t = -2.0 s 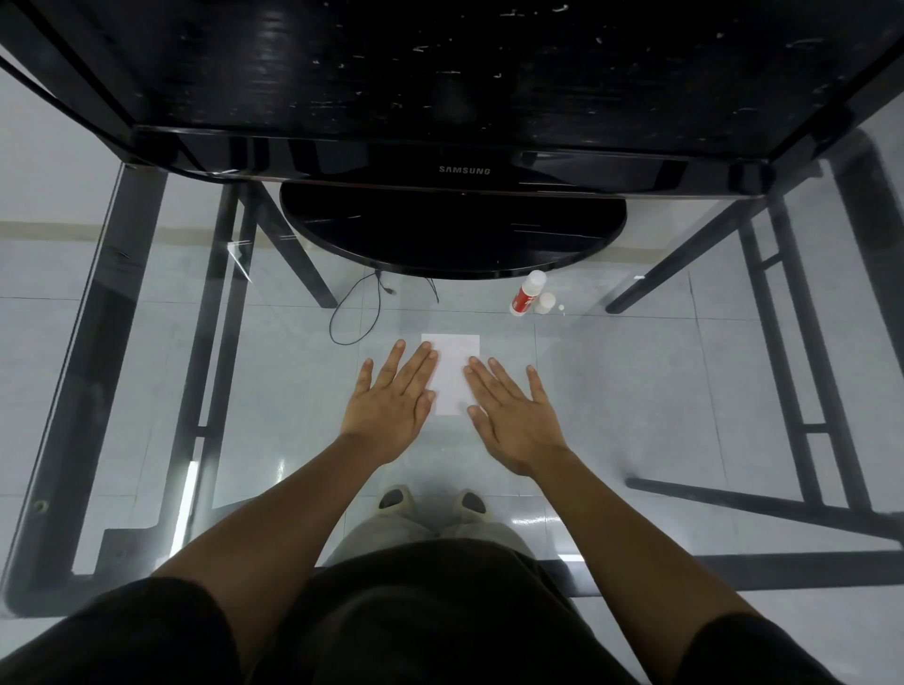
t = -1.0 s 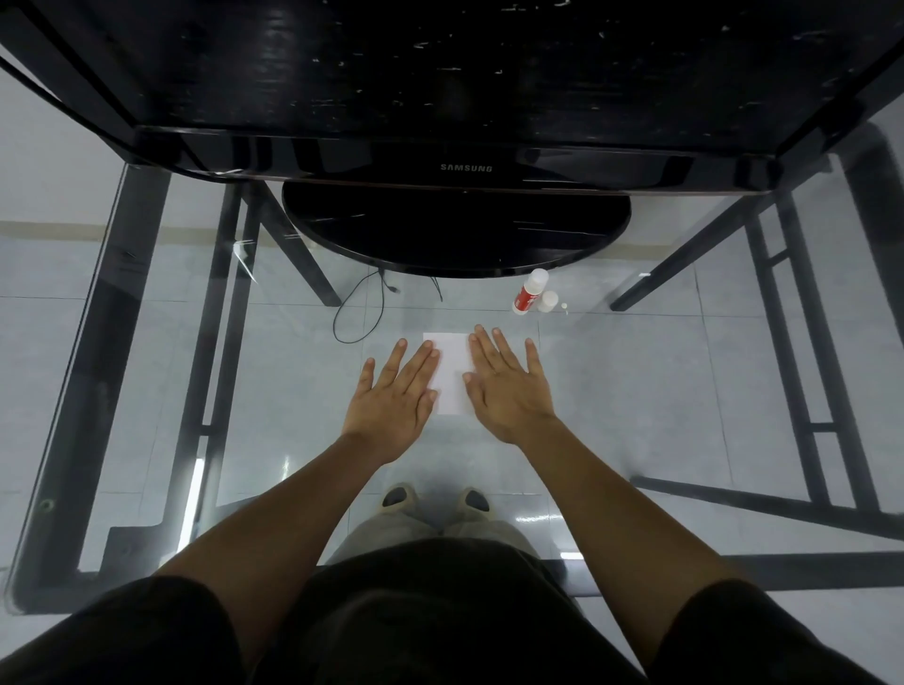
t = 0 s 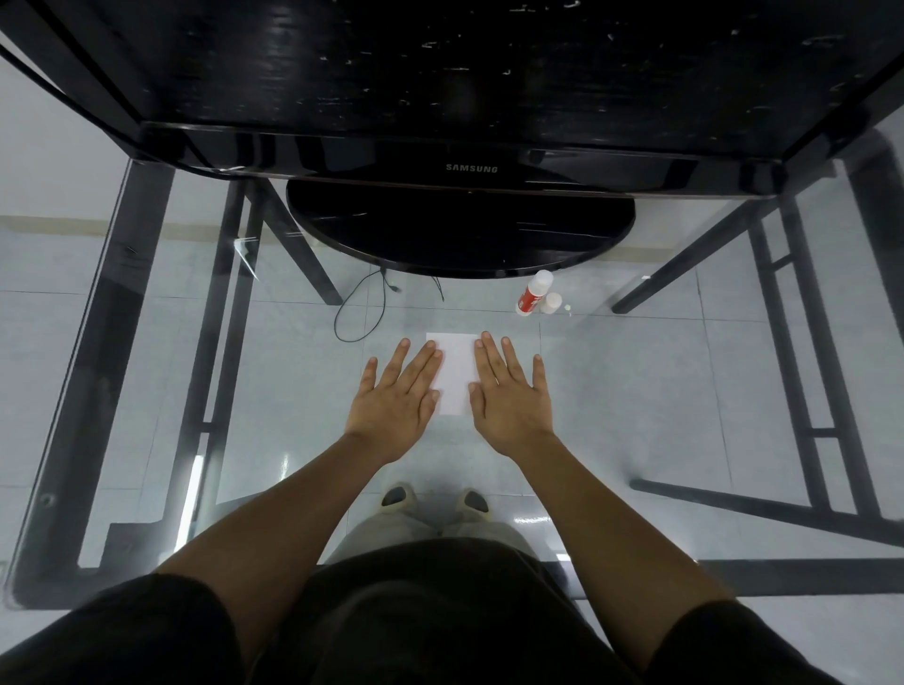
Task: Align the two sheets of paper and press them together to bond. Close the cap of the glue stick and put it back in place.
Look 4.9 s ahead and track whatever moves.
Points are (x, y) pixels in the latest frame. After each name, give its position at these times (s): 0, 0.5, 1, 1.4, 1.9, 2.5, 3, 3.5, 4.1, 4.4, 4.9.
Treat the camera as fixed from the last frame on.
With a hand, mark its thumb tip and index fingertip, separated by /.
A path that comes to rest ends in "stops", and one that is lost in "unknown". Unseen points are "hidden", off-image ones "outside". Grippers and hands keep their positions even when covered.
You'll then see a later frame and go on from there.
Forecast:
red and white glue stick: (534, 292) (534, 292) (534, 292) (534, 292) (534, 292) (534, 292) (534, 292) (534, 290) (497, 313) (508, 313) (536, 306)
left hand: (434, 391)/(432, 346) (450, 372)/(448, 329) (452, 373)/(449, 328) (449, 385)/(444, 338) (443, 389)/(430, 342) (442, 378)/(430, 333) (512, 323)/(488, 280) (540, 299)/(520, 285) (504, 314)/(499, 311) (499, 308)/(493, 322) (513, 329)/(500, 318)
right hand: (471, 379)/(481, 336) (467, 381)/(480, 336) (467, 381)/(480, 337) (468, 381)/(481, 336) (468, 382)/(482, 336) (484, 381)/(500, 334) (550, 374)/(581, 341) (547, 376)/(580, 344) (564, 334)/(574, 317) (541, 304)/(528, 302) (561, 288)/(537, 306)

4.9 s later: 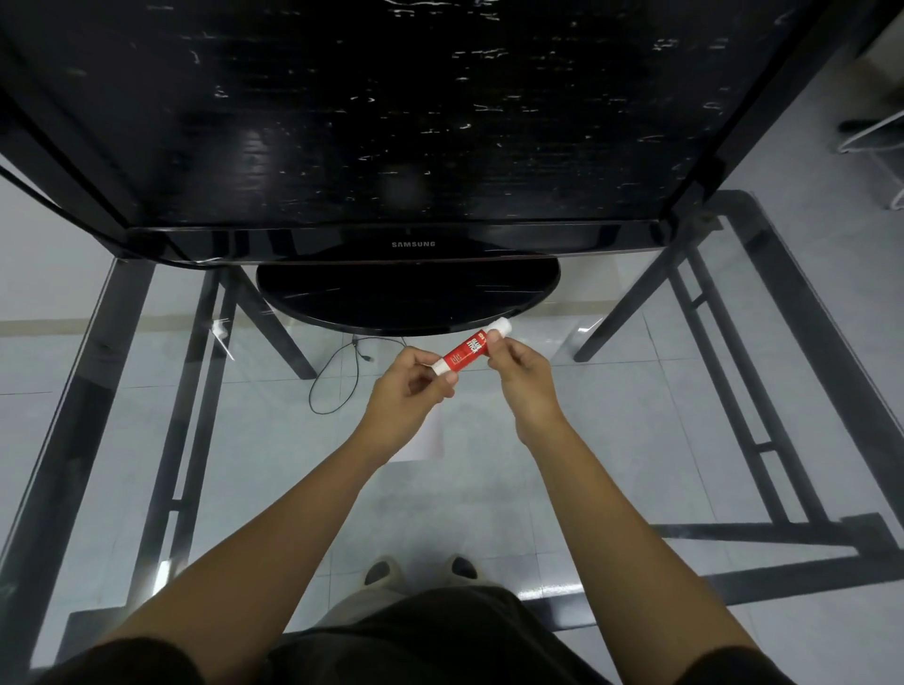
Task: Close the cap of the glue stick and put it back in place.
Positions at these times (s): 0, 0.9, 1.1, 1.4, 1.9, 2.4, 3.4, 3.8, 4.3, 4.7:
red and white glue stick: (469, 349) (460, 348) (449, 352) (458, 350) (457, 349) (457, 345) (428, 347) (425, 343) (438, 354) (442, 356)
white glue stick cap: (495, 350) (495, 350) (495, 350) (495, 350) (495, 350) (495, 350) (495, 350) (489, 342) (479, 331) (474, 337)
left hand: (452, 371)/(442, 363) (426, 357)/(441, 375) (420, 352)/(429, 391) (423, 350)/(438, 373) (425, 351)/(438, 367) (425, 348)/(436, 362) (422, 365)/(412, 351) (421, 362)/(412, 345) (433, 372)/(425, 354) (435, 371)/(430, 350)
right hand: (488, 332)/(474, 351) (468, 334)/(462, 336) (458, 340)/(454, 339) (466, 339)/(460, 338) (470, 337)/(460, 336) (471, 334)/(459, 332) (502, 352)/(508, 327) (490, 350)/(489, 330) (477, 336)/(475, 318) (472, 340)/(471, 322)

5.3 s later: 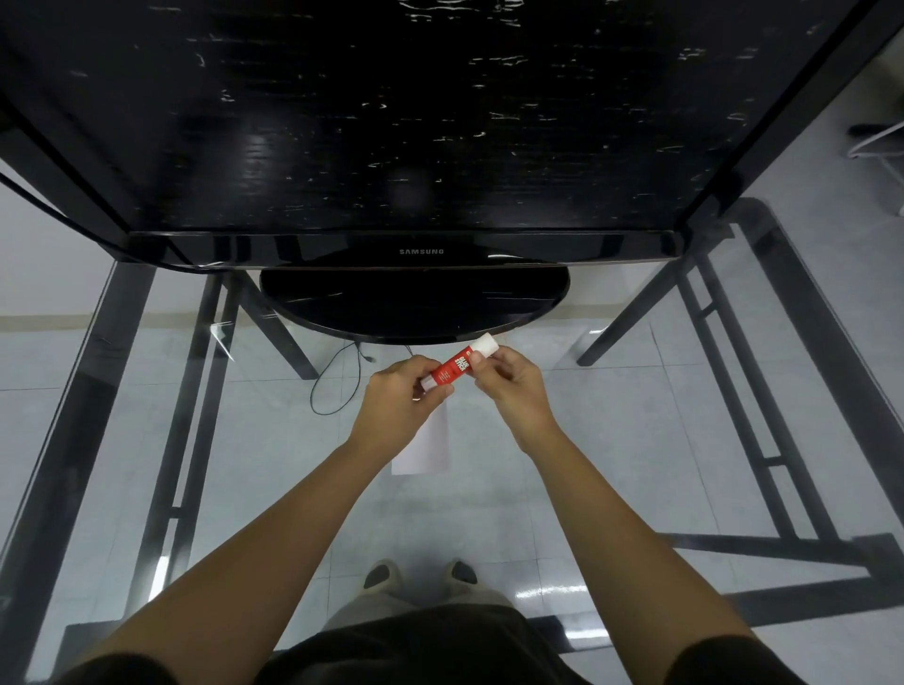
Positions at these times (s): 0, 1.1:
red and white glue stick: (455, 367) (478, 369)
left hand: (452, 386)/(441, 362) (373, 398)/(354, 366)
right hand: (468, 356)/(468, 354) (477, 374)/(478, 362)

